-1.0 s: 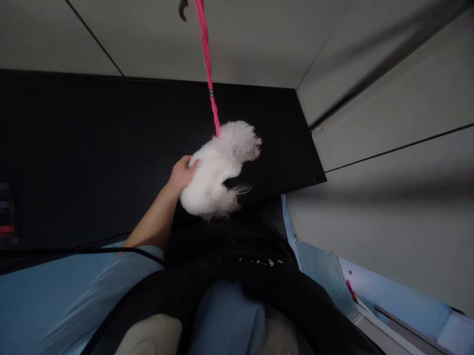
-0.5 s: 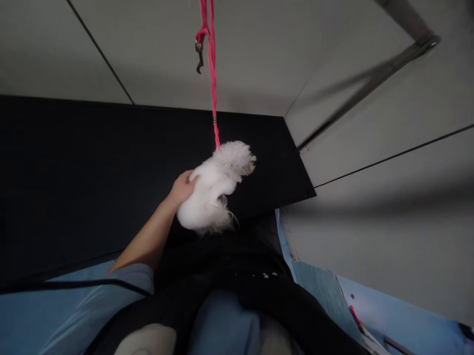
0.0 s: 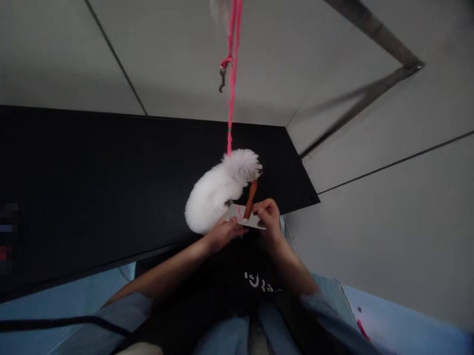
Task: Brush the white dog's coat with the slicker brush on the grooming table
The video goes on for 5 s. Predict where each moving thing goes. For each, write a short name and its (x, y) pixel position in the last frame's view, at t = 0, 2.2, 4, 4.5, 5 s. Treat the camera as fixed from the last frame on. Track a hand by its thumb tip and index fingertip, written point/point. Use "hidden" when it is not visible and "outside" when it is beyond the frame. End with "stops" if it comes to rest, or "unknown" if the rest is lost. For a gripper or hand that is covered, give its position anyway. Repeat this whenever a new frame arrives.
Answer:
slicker brush with wooden handle: (248, 210) (205, 213) (217, 205) (209, 206) (233, 187)
fluffy white dog: (216, 190) (184, 220) hidden (206, 202) (209, 202)
left hand: (236, 215)/(243, 208) (188, 195)/(193, 206) unknown

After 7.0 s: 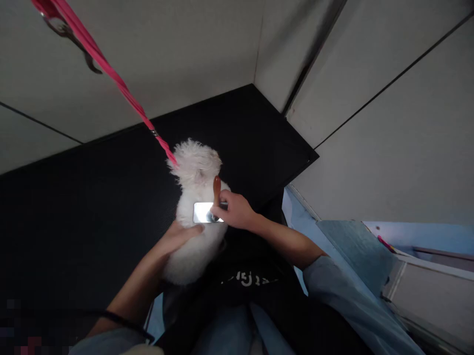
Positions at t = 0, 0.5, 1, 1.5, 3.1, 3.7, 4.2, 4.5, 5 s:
slicker brush with wooden handle: (212, 207) (215, 195) (233, 214) (238, 176) (238, 178) (228, 189) (231, 181) (218, 201) (227, 194)
left hand: (204, 226)/(203, 214) (203, 231)/(203, 214) (203, 196)/(197, 190) (206, 220)/(205, 211) (205, 223)/(202, 211) (203, 221)/(191, 196) (203, 225)/(208, 219) (202, 229)/(207, 226) (203, 229)/(208, 225)
right hand: (218, 197)/(223, 195) (218, 190)/(223, 188) (230, 219)/(234, 217) (230, 183)/(234, 182) (233, 187)/(235, 187) (232, 186)/(234, 184) (229, 184)/(232, 183) (221, 196)/(226, 194) (226, 196)/(229, 194)

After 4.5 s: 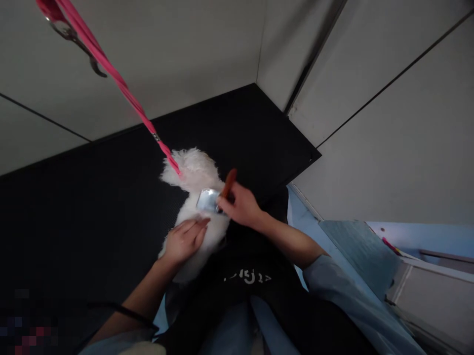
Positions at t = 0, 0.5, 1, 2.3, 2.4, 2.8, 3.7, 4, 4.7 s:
slicker brush with wooden handle: (218, 198) (227, 191) (225, 190) (212, 192) (209, 208) (233, 181) (223, 212) (218, 212) (217, 215)
left hand: (203, 225)/(207, 223) (203, 226)/(209, 222) (202, 227)/(208, 223) (201, 227)/(207, 223) (200, 228)/(206, 224) (200, 227)/(205, 226) (209, 205)/(210, 208) (208, 206)/(206, 209) (199, 201)/(197, 208)
right hand: (221, 194)/(226, 192) (226, 193)/(230, 191) (222, 196)/(227, 192) (212, 200)/(218, 197) (211, 206)/(218, 202) (226, 191)/(229, 188) (213, 206)/(216, 210) (210, 208)/(213, 210) (208, 208)/(214, 212)

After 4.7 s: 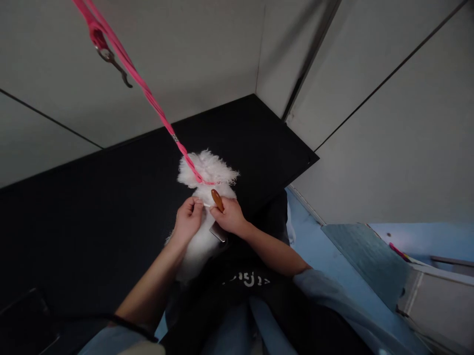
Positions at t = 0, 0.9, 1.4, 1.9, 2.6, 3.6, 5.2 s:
slicker brush with wooden handle: (218, 214) (219, 213) (221, 218) (225, 203) (221, 210) (219, 208) (220, 201)
left hand: (202, 200)/(200, 207) (204, 202)/(202, 207) (214, 216)/(205, 205) (212, 222)/(204, 208) (211, 223)/(204, 207) (208, 227)/(203, 213) (205, 229)/(200, 210)
right hand: (211, 207)/(216, 211) (211, 205)/(216, 208) (225, 215)/(229, 213) (229, 202)/(233, 200) (225, 205)/(228, 203) (221, 207)/(226, 206) (214, 212)/(219, 210)

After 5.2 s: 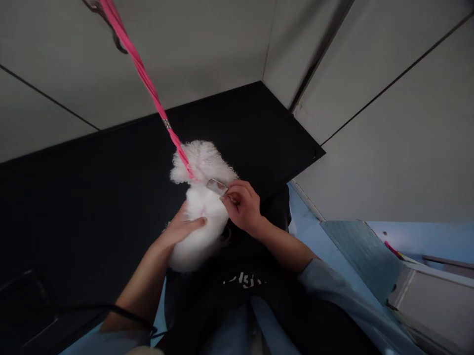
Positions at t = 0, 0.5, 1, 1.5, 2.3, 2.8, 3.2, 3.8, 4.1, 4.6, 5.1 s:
slicker brush with wooden handle: (224, 191) (220, 197) (208, 210) (208, 211) (224, 211) (234, 197) (212, 213) (213, 211) (216, 207) (205, 229) (217, 206)
left hand: (207, 219)/(201, 200) (206, 219)/(201, 200) (204, 222)/(199, 203) (204, 224)/(200, 207) (203, 227)/(198, 210) stops
right hand: (217, 202)/(222, 200) (219, 200)/(225, 198) (215, 206)/(221, 203) (213, 209)/(219, 207) (225, 213)/(230, 211) (223, 207)/(227, 206) (215, 211)/(220, 209) (218, 209)/(223, 207) (217, 205)/(223, 203) (214, 215)/(219, 211) (215, 211)/(221, 208)

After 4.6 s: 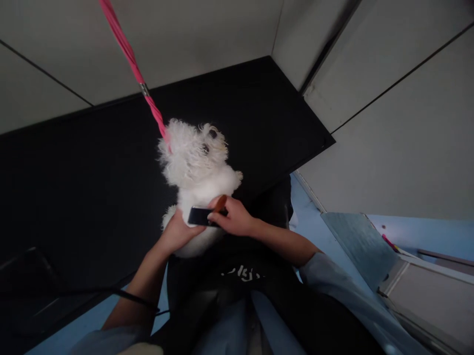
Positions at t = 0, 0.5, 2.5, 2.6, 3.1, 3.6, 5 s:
slicker brush with wooden handle: (207, 214) (219, 192) (231, 183) (211, 203) (246, 204) (216, 212) (219, 216)
right hand: (216, 200)/(221, 196) (217, 196)/(224, 194) (226, 188)/(229, 187) (218, 193)/(223, 191) (235, 186)/(234, 187) (202, 201)/(207, 204) (208, 211)/(211, 214)

